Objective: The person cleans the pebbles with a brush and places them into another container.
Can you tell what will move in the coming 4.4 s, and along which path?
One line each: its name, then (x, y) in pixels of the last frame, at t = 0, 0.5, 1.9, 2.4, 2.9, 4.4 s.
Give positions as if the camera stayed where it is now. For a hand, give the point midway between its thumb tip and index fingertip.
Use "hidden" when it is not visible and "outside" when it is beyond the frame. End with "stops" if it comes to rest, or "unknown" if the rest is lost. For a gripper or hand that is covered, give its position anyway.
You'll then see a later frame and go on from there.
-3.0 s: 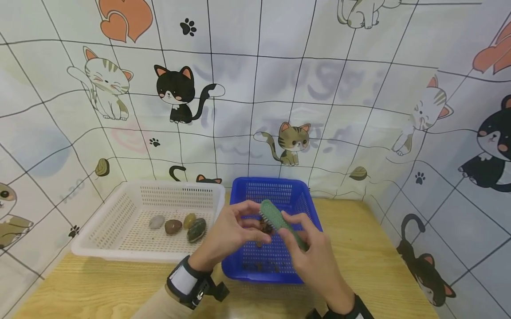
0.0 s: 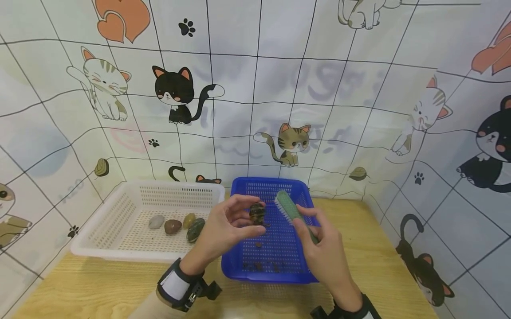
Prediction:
dark mottled pebble: (257, 213) (221, 211) (147, 204) (147, 212) (144, 221) (144, 221)
left hand: (264, 215) (229, 213) (154, 208) (150, 216) (156, 209) unknown

